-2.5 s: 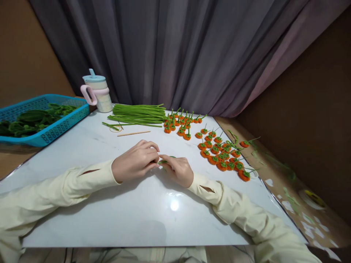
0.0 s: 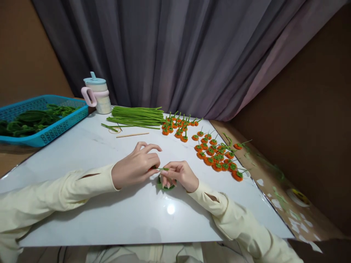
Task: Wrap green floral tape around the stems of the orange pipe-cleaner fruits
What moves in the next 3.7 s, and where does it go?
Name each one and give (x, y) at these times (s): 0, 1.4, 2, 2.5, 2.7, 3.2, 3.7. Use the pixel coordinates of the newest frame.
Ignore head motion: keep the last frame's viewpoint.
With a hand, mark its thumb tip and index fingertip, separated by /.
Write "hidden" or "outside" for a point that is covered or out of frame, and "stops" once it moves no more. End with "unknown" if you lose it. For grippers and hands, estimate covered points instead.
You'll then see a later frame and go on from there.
left hand: (158, 167)/(155, 171) (154, 173)/(150, 180) (152, 170)/(152, 177) (157, 168)/(152, 174) (158, 166)/(153, 173) (156, 172)/(150, 178) (154, 165)/(155, 171)
right hand: (160, 171)/(161, 176) (165, 178)/(159, 178) (164, 174)/(160, 175) (165, 173)/(161, 174) (164, 172)/(161, 174) (162, 176)/(159, 174) (166, 171)/(160, 172)

